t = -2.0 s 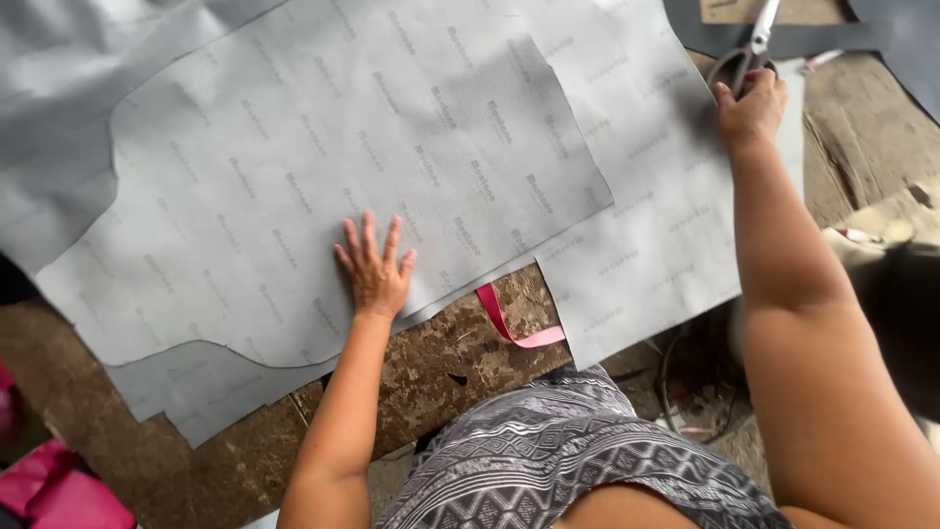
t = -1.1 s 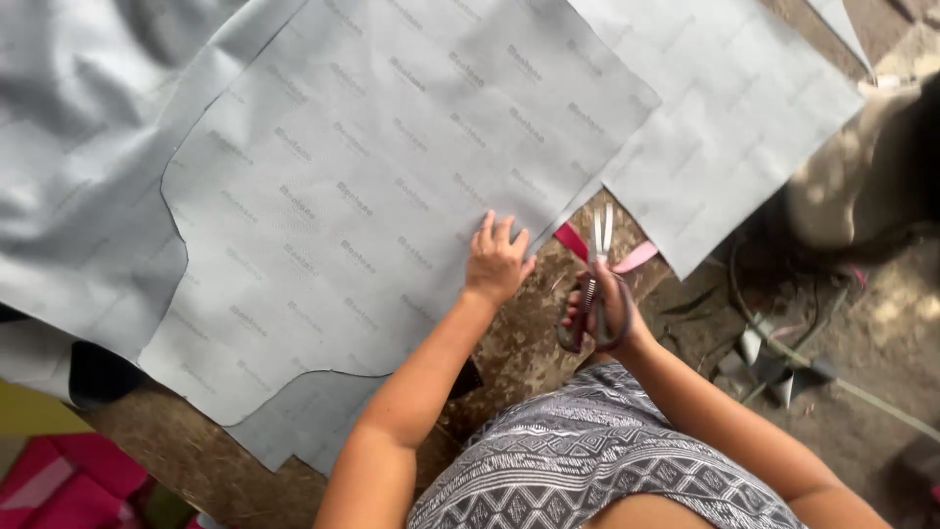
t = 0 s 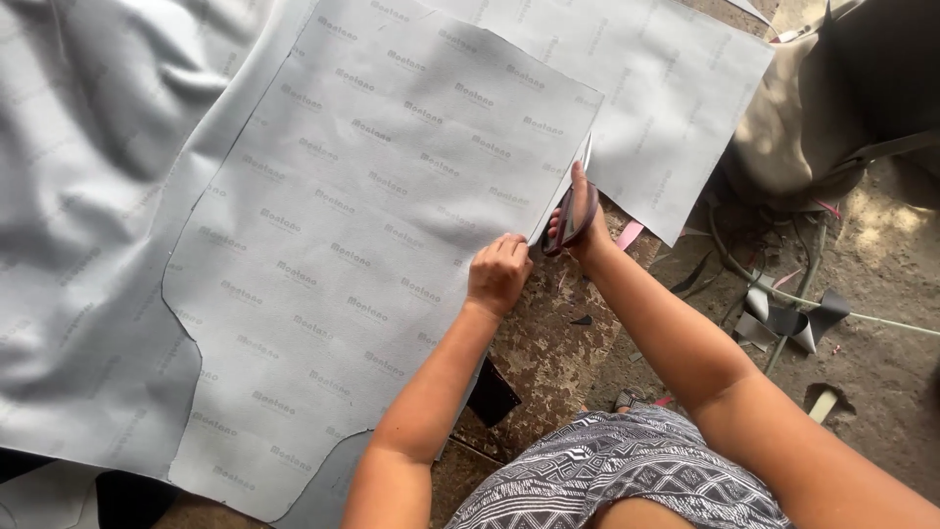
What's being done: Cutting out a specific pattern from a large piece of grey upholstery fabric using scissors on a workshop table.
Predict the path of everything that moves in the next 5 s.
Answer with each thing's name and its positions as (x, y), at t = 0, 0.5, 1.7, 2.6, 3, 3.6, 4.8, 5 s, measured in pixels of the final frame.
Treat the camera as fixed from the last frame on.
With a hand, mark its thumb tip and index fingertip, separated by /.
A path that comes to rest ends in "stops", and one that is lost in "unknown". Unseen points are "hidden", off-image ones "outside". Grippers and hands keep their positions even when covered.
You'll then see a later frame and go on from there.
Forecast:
dark-handled scissors: (574, 198) (584, 169) (666, 118) (632, 109) (613, 82) (578, 62) (516, 7) (496, 2)
left hand: (523, 253)/(523, 253) (522, 257)/(524, 256) (604, 114)/(607, 111) (618, 93)/(611, 97) (618, 83)/(613, 92) (625, 72)/(623, 77) (630, 81)/(625, 82) (627, 87)/(624, 89)
right hand: (580, 160)/(572, 190) (587, 128)/(586, 153) (650, 119)/(660, 136) (618, 102)/(630, 124) (583, 76)/(603, 100) (558, 61)/(572, 79) (484, 5)/(495, 40) (471, 8)/(481, 30)

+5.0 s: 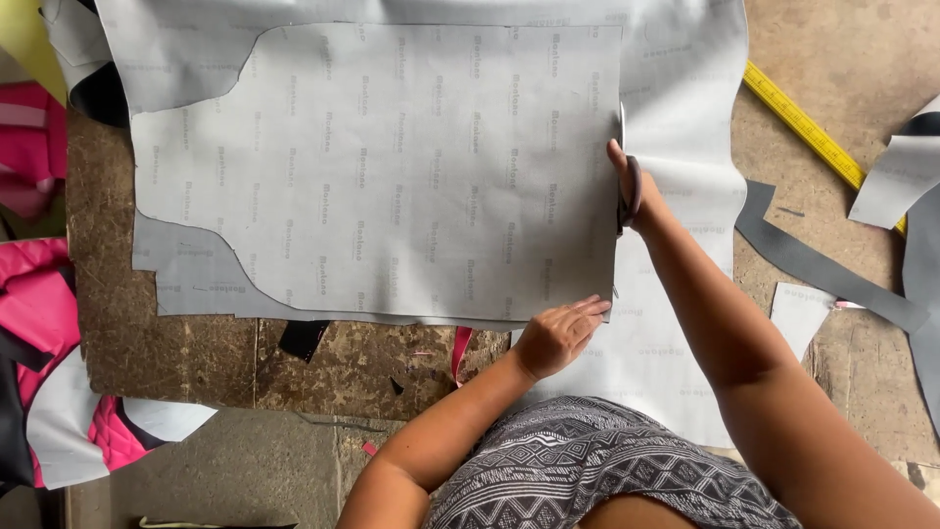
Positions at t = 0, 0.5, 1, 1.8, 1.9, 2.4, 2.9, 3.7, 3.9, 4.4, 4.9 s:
dark-handled scissors: (626, 169) (626, 143) (628, 100) (669, 97) (714, 146) (722, 228) (831, 275) (676, 403) (678, 407) (677, 412) (648, 399)
large grey fabric sheet: (404, 10) (404, 10) (404, 10) (404, 10) (404, 10) (404, 10) (700, 261) (698, 228) stops
left hand: (600, 324)/(599, 322) (593, 331)/(594, 329) (589, 331)/(591, 330) (592, 332)/(594, 328) (590, 335)/(594, 334) (592, 338)/(596, 329) (606, 379)/(616, 370) (556, 369)/(553, 363) (559, 362)/(562, 362) (577, 370)/(580, 367) (580, 372)/(583, 369)
right hand: (595, 149)/(607, 168) (604, 112)/(605, 151) (590, 60)/(597, 91) (641, 96)/(669, 109) (684, 148)/(728, 150) (711, 234)/(724, 220) (827, 289)/(837, 269) (673, 410)/(686, 415) (675, 417)/(687, 419) (672, 421)/(686, 424) (647, 407)/(662, 411)

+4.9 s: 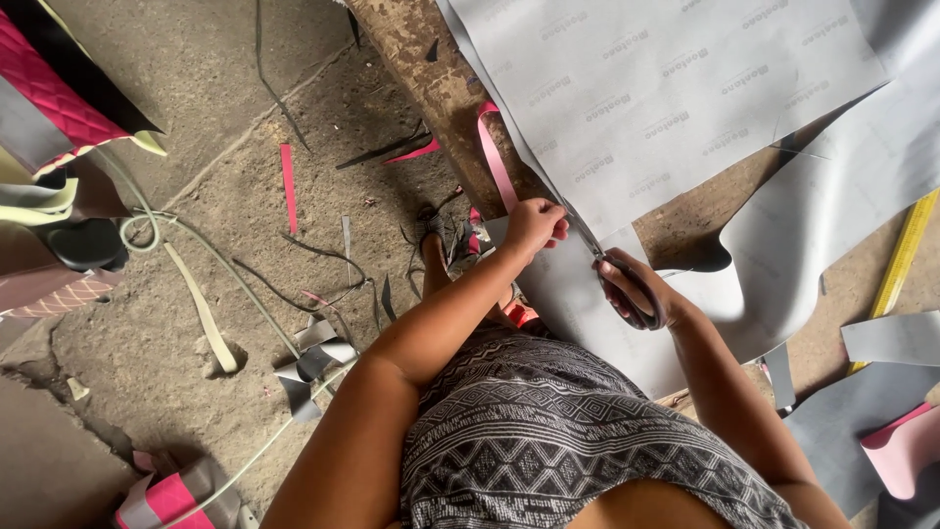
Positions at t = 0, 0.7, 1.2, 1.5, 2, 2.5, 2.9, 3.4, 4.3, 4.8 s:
dark-handled scissors: (604, 262) (581, 225) (554, 180) (538, 150) (513, 115) (494, 75) (478, 47) outside outside outside
grey fabric offcut with thin tail: hidden (564, 208) (550, 196) (541, 189) (508, 166) (461, 143) (416, 125) (354, 90) outside outside
left hand: (565, 209)/(564, 214) (556, 217)/(561, 223) (537, 229)/(538, 237) (522, 239)/(525, 245) (475, 246)/(481, 244) (405, 258)/(408, 264) (318, 255)/(321, 262) (210, 236)/(219, 246) (112, 138)/(138, 163) outside
right hand: (599, 263)/(597, 282) (570, 216)/(582, 250) (540, 169)/(551, 203) (522, 140)/(533, 175) (497, 103)/(513, 145) (477, 59)/(492, 100) (461, 31)/(475, 72) outside/(440, 29) outside outside

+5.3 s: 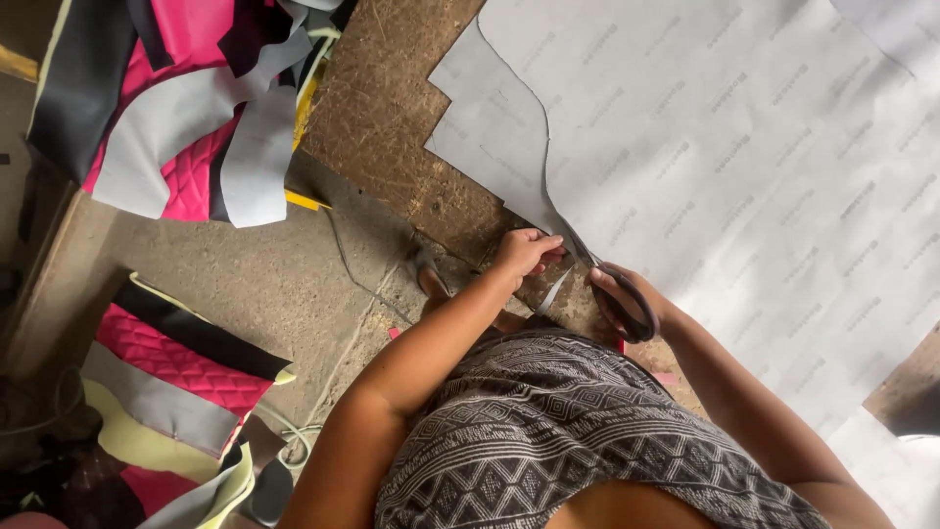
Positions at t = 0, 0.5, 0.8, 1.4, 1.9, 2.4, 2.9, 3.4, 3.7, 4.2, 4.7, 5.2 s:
dark-handled scissors: (599, 272) (570, 252) (555, 239) (546, 195) (556, 169) (560, 137) (556, 128) (546, 99) (542, 89) (510, 60) (480, 43) (518, 214)
grey fabric offcut with thin tail: (492, 132) (495, 124) (495, 118) (487, 115) (484, 109) (484, 106) (480, 106) (464, 95) (460, 97) (443, 100) (404, 99) (331, 149)
left hand: (563, 240)/(556, 244) (547, 242)/(538, 245) (536, 242)/(527, 244) (508, 240)/(502, 241) (498, 238)/(491, 240) (490, 237)/(482, 240) (487, 238)/(481, 240) (467, 234)/(461, 236) (460, 238)/(454, 240) (443, 243)/(436, 246) (356, 226)/(358, 230) (395, 103)/(403, 85)
right hand: (586, 269)/(592, 296) (561, 235)/(561, 267) (550, 222)/(538, 251) (546, 177)/(529, 207) (554, 153)/(542, 184) (551, 121)/(547, 166) (548, 113)/(548, 159) (534, 96)/(546, 126) (527, 89)/(540, 114) (491, 46)/(507, 84) (466, 27)/(480, 69) (511, 205)/(501, 228)

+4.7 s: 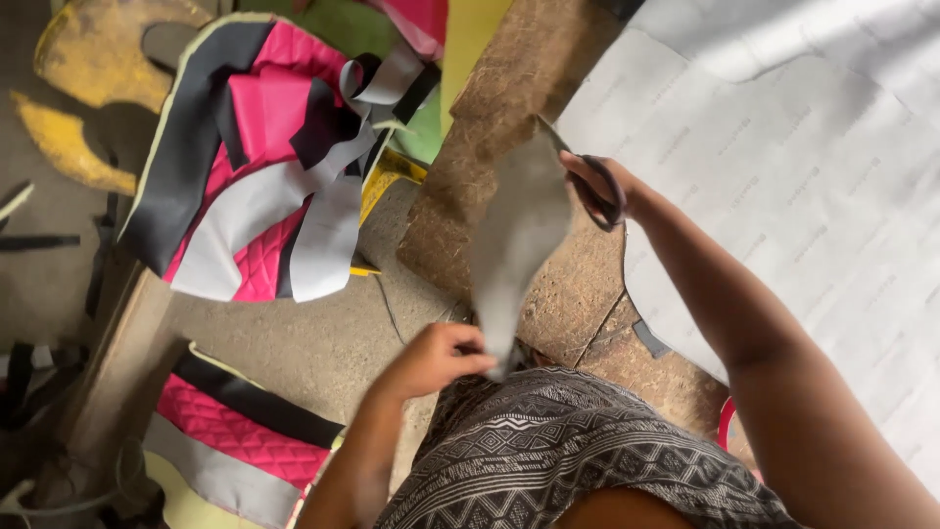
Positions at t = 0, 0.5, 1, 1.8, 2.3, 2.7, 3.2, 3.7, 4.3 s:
dark-handled scissors: (576, 166) (616, 319) (633, 291) (655, 272) (663, 257) (649, 287) (641, 301) (580, 209) (594, 203)
grey fabric offcut with thin tail: (521, 235) (449, 278) hidden hidden hidden hidden hidden hidden hidden
left hand: (493, 365)/(491, 365) (507, 233)/(511, 213) (623, 202)/(620, 198) (610, 197)/(612, 202) (608, 193)/(612, 202) (606, 187)/(611, 197) (540, 103)/(546, 89) (526, 136)/(528, 136) (543, 133)/(542, 139)
right hand: (564, 154)/(574, 187) (610, 312)/(598, 331) (632, 275)/(614, 301) (646, 263)/(643, 295) (659, 249)/(656, 284) (642, 292)/(633, 305) (629, 307)/(619, 316) (567, 199)/(569, 224) (582, 200)/(581, 223)

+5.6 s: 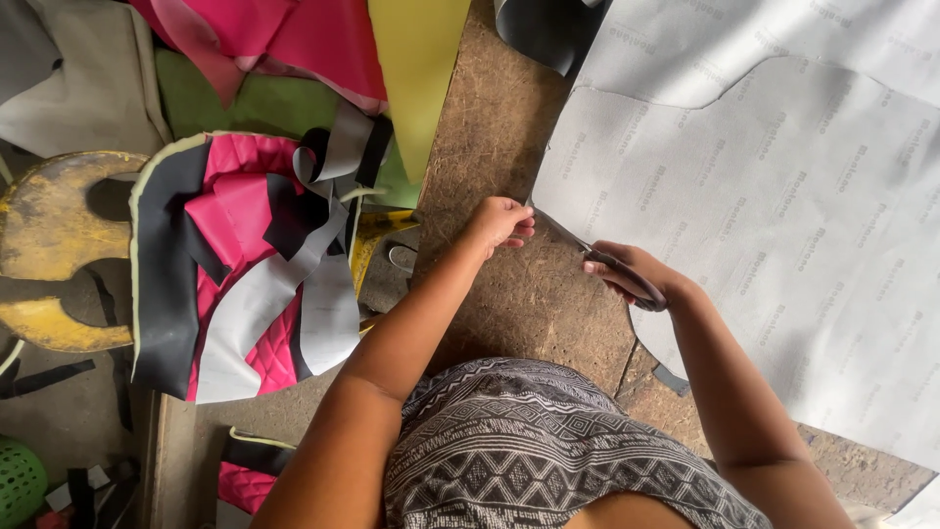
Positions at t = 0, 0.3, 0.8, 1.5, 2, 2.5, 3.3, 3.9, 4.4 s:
dark-handled scissors: (595, 256) (584, 255) (553, 264) (521, 256) (632, 402) (880, 524) outside outside outside
grey shaped pattern piece: (778, 235) (778, 235) (778, 235) (778, 235) (778, 235) (778, 235) (778, 235) (804, 255) (817, 267)
large grey fabric sheet: (793, 29) (793, 29) (793, 29) (793, 29) (793, 29) (793, 29) (793, 29) outside outside
left hand: (531, 210)/(529, 215) (531, 208)/(529, 211) (532, 211)/(531, 212) (515, 210)/(516, 209) (538, 215)/(541, 212) (640, 362)/(634, 357) (631, 335)/(600, 336) (671, 379)/(657, 382) (711, 386)/(709, 382)
right hand: (584, 267)/(585, 269) (567, 261)/(571, 270) (540, 256)/(542, 283) (510, 241)/(506, 258) (618, 390)/(620, 390) (857, 499)/(888, 519) outside outside outside

